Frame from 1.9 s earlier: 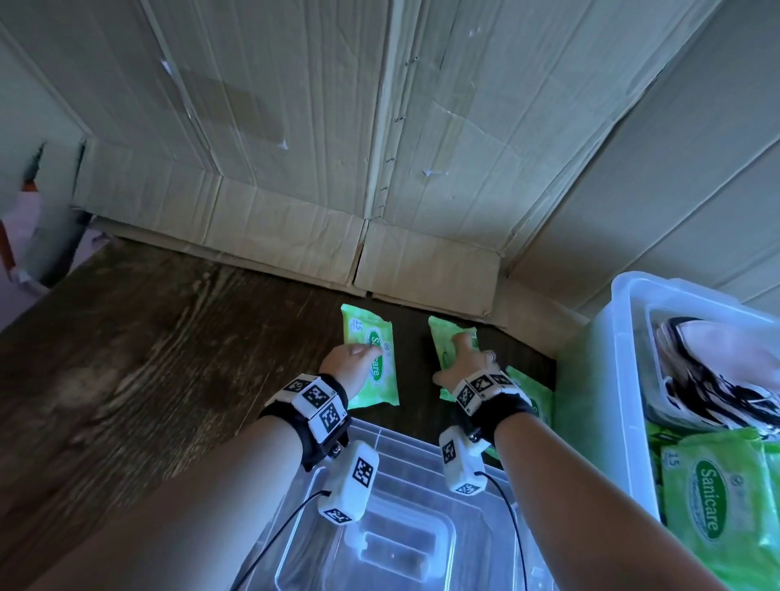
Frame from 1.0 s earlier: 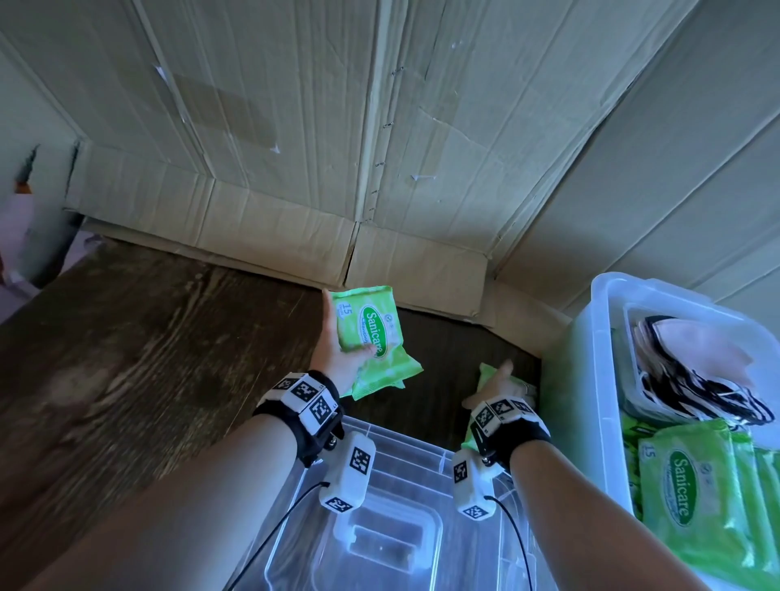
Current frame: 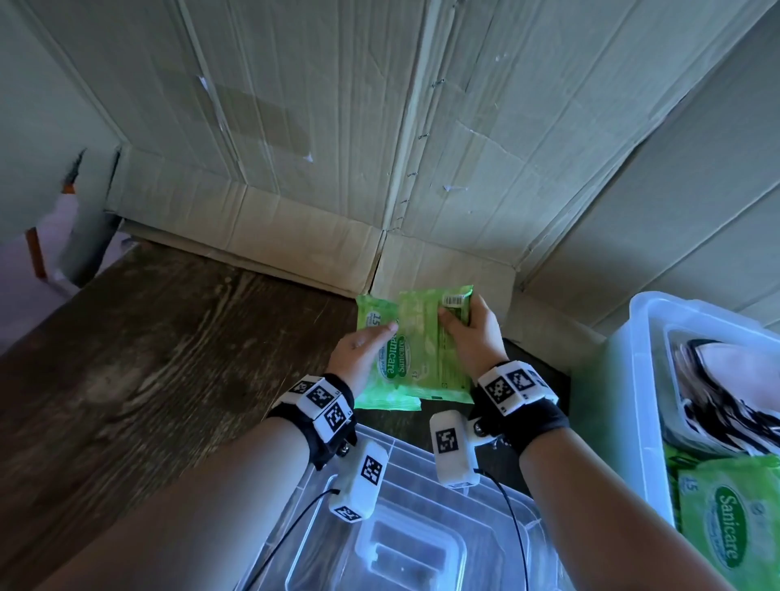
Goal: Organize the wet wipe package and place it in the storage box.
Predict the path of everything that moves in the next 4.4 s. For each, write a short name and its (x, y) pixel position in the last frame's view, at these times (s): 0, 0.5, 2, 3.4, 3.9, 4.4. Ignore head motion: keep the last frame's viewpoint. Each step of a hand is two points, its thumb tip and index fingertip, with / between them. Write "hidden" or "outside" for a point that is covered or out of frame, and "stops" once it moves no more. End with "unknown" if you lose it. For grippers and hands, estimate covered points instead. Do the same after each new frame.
green wet wipe pack: (383, 378) (379, 377) (425, 355) outside (726, 482) hidden
green wet wipe pack: (385, 351) (400, 350) (424, 378) outside (685, 481) hidden
green wet wipe pack: (435, 344) (418, 344) (426, 366) outside (725, 489) hidden
left hand: (390, 321)/(394, 331) (392, 334)/(397, 337) (392, 387)/(401, 344) unknown
right hand: (438, 307)/(445, 309) (413, 348)/(421, 319) (428, 397)/(456, 342) outside (694, 531)/(747, 472) outside

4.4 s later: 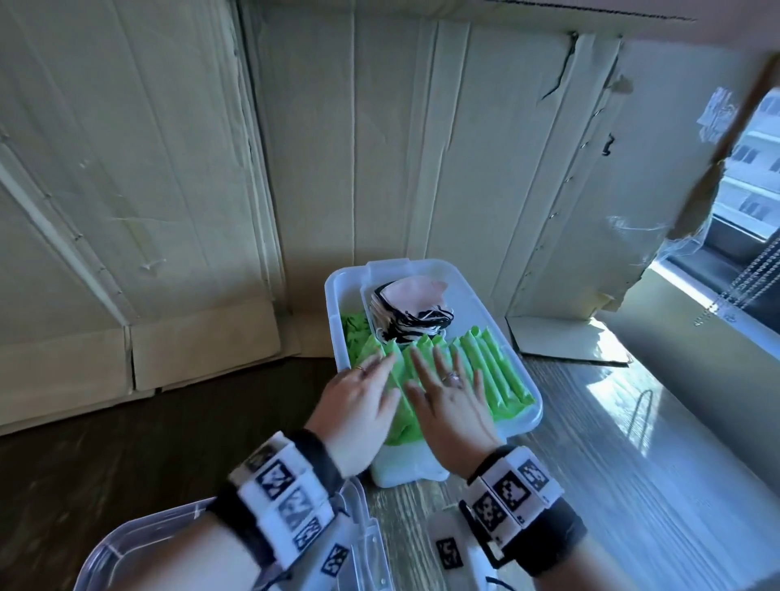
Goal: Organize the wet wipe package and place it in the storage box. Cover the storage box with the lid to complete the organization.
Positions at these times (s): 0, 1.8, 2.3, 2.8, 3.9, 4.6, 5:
clear plastic lid with handle: (207, 554) (207, 554) outside outside (419, 335) (409, 355) (319, 377)
translucent plastic storage box: (427, 359) (427, 359) (427, 359) (427, 359) (427, 359) (417, 388) (335, 406)
right hand: (406, 380)/(412, 341) (246, 446)/(243, 444) (281, 486)/(284, 476) (168, 307)/(135, 275) (512, 353)/(521, 347) (503, 364)/(505, 359) (421, 348)/(428, 334)

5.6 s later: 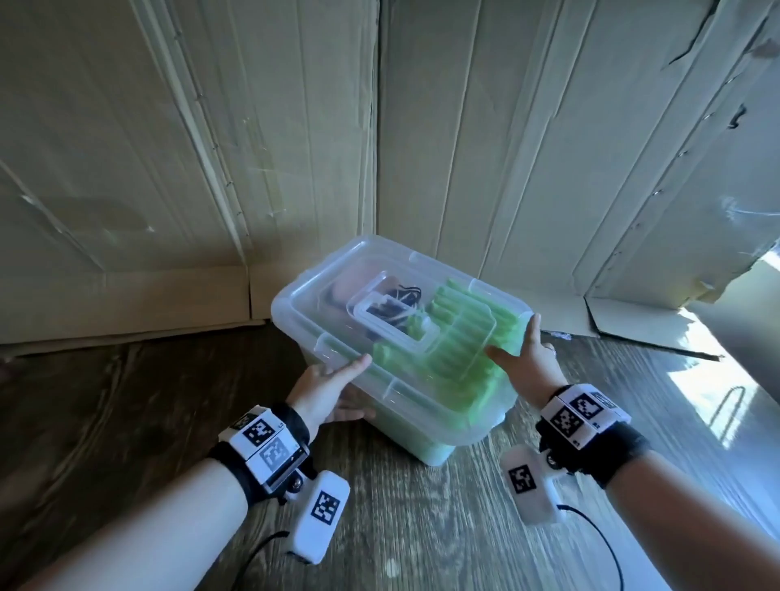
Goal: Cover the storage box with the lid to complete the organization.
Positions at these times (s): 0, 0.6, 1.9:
left hand: (369, 354)/(368, 363) (298, 339)/(289, 335) (286, 344)/(278, 316)
right hand: (488, 345)/(540, 313) (492, 347)/(527, 317) (479, 326)/(517, 303)

